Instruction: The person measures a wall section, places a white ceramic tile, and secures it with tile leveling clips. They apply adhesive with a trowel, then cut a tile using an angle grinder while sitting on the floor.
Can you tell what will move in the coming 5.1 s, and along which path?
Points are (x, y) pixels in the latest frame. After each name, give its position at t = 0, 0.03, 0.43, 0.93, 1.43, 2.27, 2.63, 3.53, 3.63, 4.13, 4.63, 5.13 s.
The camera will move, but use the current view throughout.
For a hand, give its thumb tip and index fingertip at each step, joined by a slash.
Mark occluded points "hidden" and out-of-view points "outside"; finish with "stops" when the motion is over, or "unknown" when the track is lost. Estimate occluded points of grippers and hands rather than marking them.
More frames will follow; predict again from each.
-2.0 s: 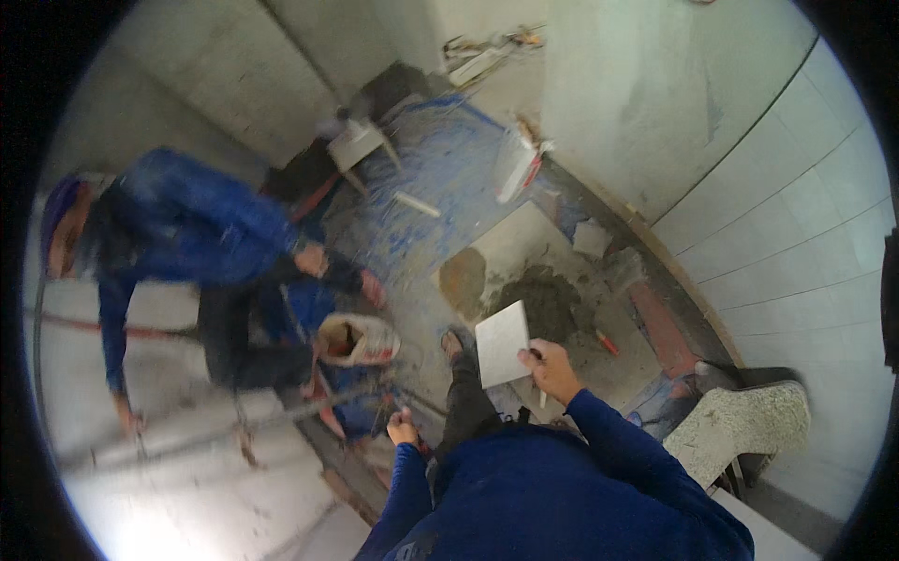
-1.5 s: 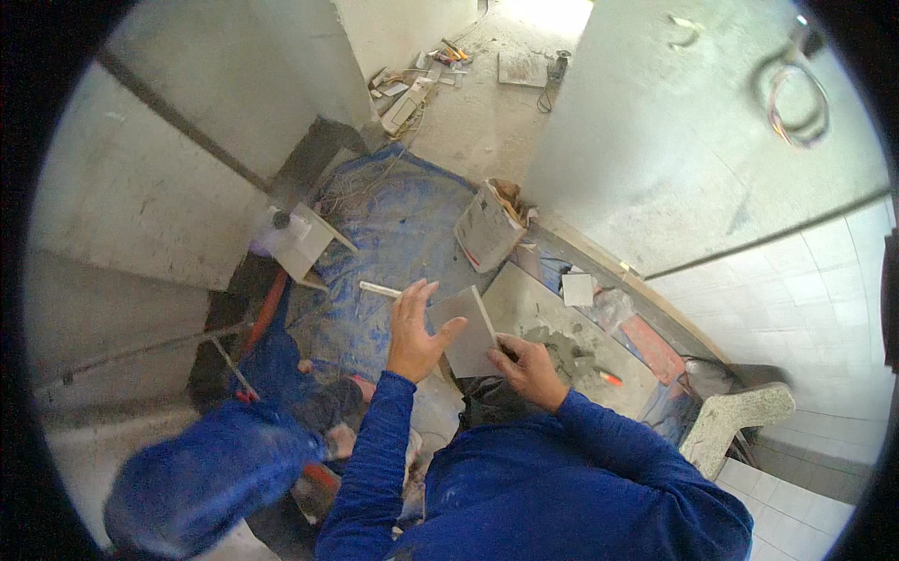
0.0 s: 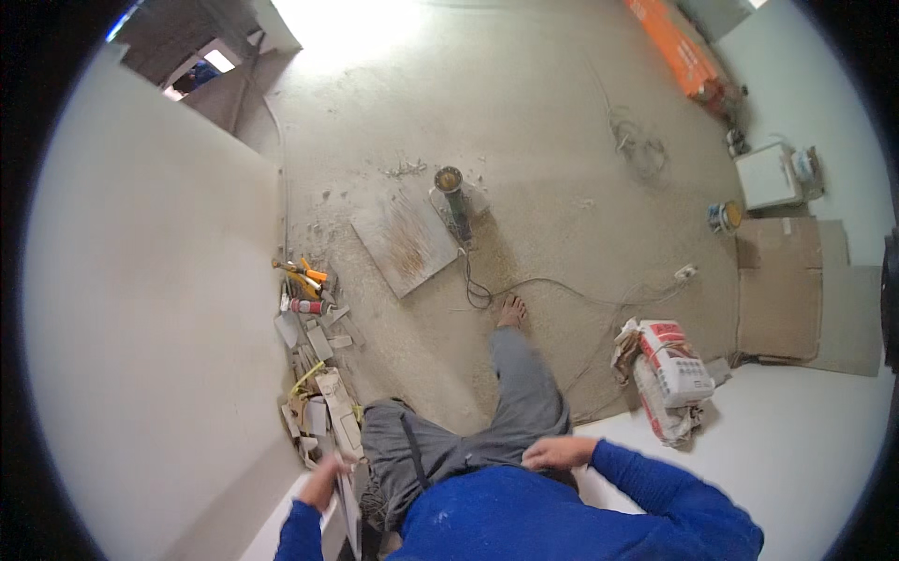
small white ceramic tile: (348, 508) (338, 463) (418, 237) (438, 222) (429, 214) (429, 214) (431, 208) (424, 206) (425, 205) (426, 196) (430, 199) (431, 202)
green angle grinder: (455, 201) (455, 201) (453, 196) (480, 204) (463, 197) (483, 205) (479, 202) (437, 202) (428, 200) stops
left hand: (341, 466)/(350, 464) (338, 431)/(343, 428) (414, 212)/(406, 208) (437, 197)/(425, 190) (459, 191)/(463, 193) (461, 200)/(458, 198) (453, 211)/(419, 214) (441, 230)/(432, 210) (439, 230)/(438, 215) (431, 228)/(432, 217) stops
right hand: (522, 469)/(526, 472) (518, 441)/(521, 444) (453, 230)/(470, 207) (477, 223)/(485, 212) (459, 219)/(463, 204) (473, 221)/(486, 207) (471, 220)/(479, 210) (437, 222)/(450, 207) (430, 222)/(443, 206) stops

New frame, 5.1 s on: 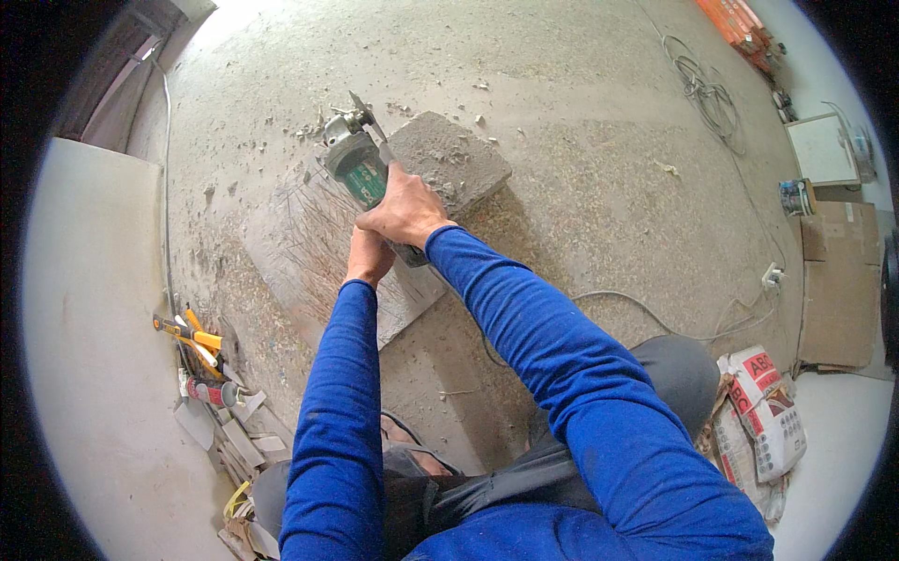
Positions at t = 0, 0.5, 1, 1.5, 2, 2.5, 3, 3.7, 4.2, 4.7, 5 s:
left hand: (389, 232)/(392, 210) (389, 232)/(393, 208) (389, 232)/(392, 208) (392, 231)/(394, 210) (388, 233)/(393, 214) (386, 228)/(393, 218) (390, 232)/(395, 221) (391, 233)/(396, 221) (397, 233)/(396, 214) (370, 217)/(391, 207) (377, 217)/(391, 208)

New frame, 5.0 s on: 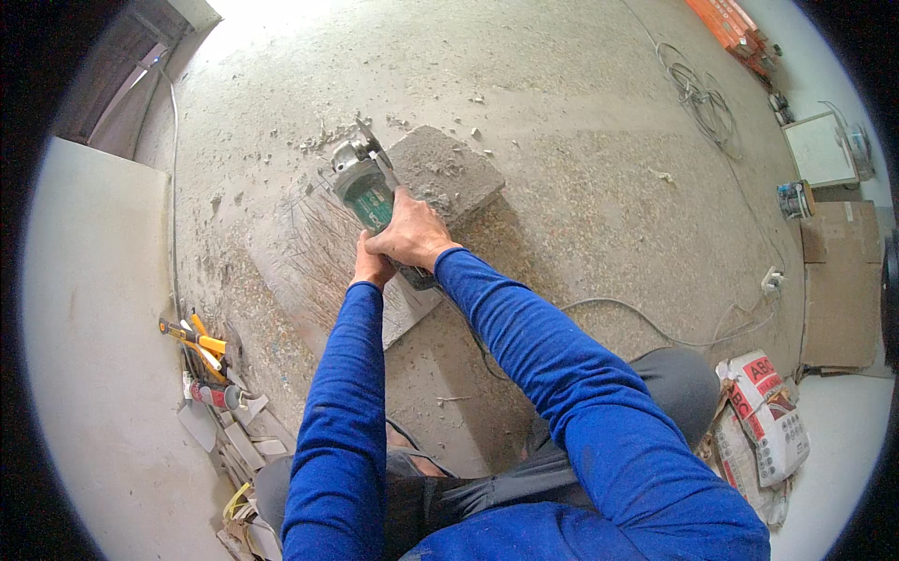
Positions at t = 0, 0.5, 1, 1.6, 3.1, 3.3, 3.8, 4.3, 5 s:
green angle grinder: (371, 202) (372, 205) (375, 208) (376, 210) (382, 216) (382, 216) (384, 220) (387, 222) (390, 226)
left hand: (377, 228)/(391, 219) (388, 236)/(385, 231) (371, 229)/(388, 224) (395, 239)/(384, 230) (398, 234)/(395, 226) (397, 233)/(393, 225) (390, 225)/(393, 221) (388, 225)/(394, 220) (380, 222)/(392, 218)
right hand: (375, 242)/(403, 200) (375, 245)/(404, 203) (376, 247)/(405, 205) (379, 251)/(406, 210) (382, 260)/(411, 216) (382, 260)/(412, 217) (385, 263)/(413, 219) (389, 267)/(416, 220) (392, 270)/(418, 225)

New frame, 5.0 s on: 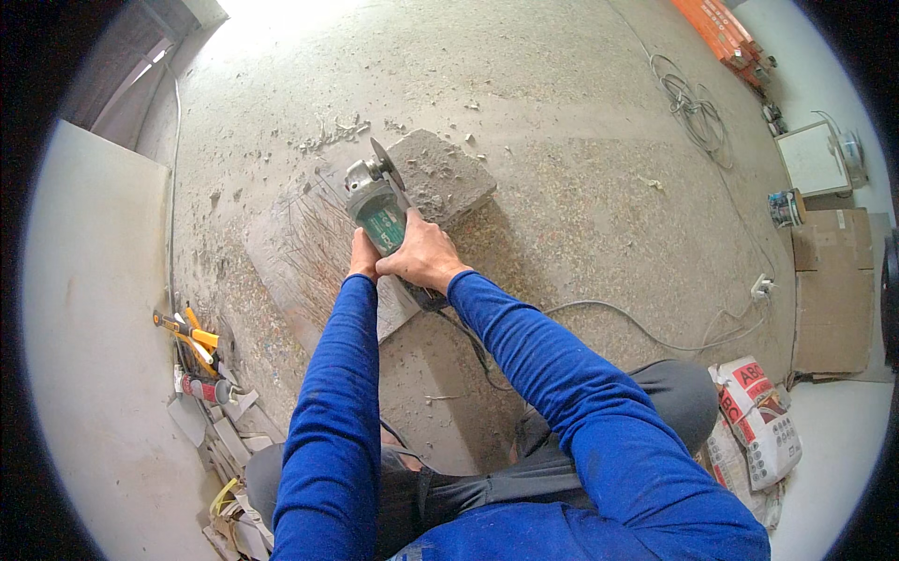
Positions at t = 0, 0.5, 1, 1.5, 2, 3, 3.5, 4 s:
small white ceramic tile: (396, 202) (398, 203) (401, 204) (394, 201) (396, 193) (360, 179) stops
green angle grinder: (385, 224) (387, 225) (388, 230) (460, 190) (397, 202) (353, 189) (353, 194) (357, 199)
left hand: (375, 223)/(386, 220) (366, 221)/(384, 218) (374, 220)/(384, 216) (408, 240)/(367, 200) (403, 230)/(378, 206) (352, 218)/(367, 215) stops
right hand: (385, 266)/(412, 225) (387, 269)/(413, 228) (391, 273)/(417, 228) (435, 226)/(472, 188) (389, 241)/(424, 207) (354, 235)/(380, 196) stops

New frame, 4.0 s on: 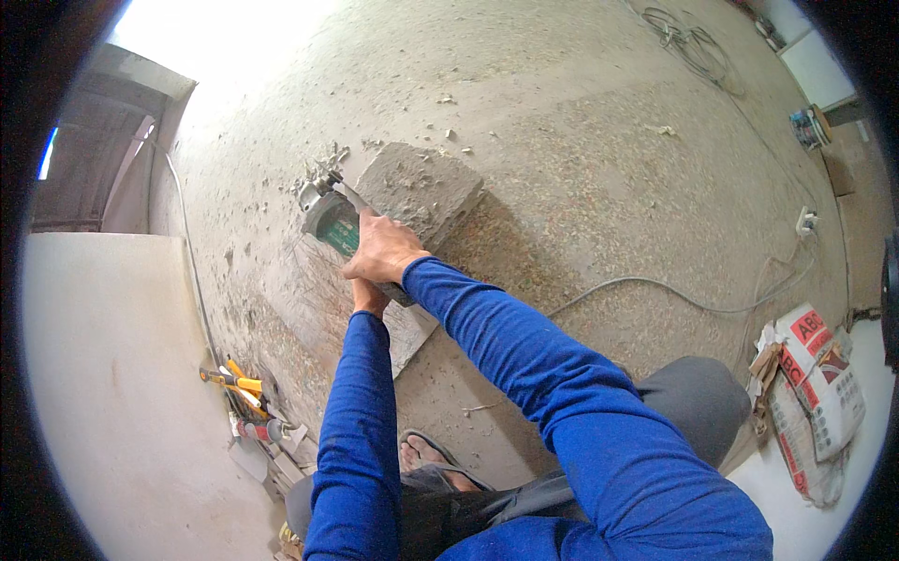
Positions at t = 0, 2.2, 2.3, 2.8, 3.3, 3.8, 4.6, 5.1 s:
small white ceramic tile: (358, 210) (374, 218) (374, 218) (378, 219) (380, 219) (385, 220) (390, 224) (394, 224)
green angle grinder: (343, 233) (359, 246) (360, 246) (365, 248) (369, 253) (372, 255) (376, 255) (379, 258)
right hand: (353, 271)/(373, 219) (367, 281)/(387, 231) (368, 281)/(389, 234) (373, 287)/(393, 239) (372, 292)/(398, 242) (382, 296)/(403, 246) (384, 296)/(405, 247) (389, 300)/(409, 246)

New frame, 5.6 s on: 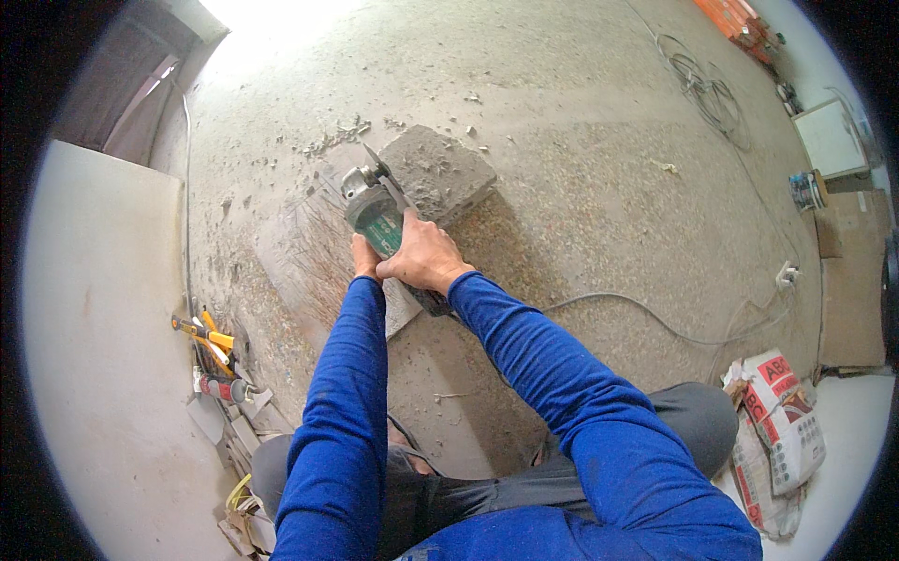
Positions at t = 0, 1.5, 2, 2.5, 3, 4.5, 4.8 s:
green angle grinder: (382, 229) (386, 235) (386, 235) (388, 238) hidden (395, 244) (396, 245)

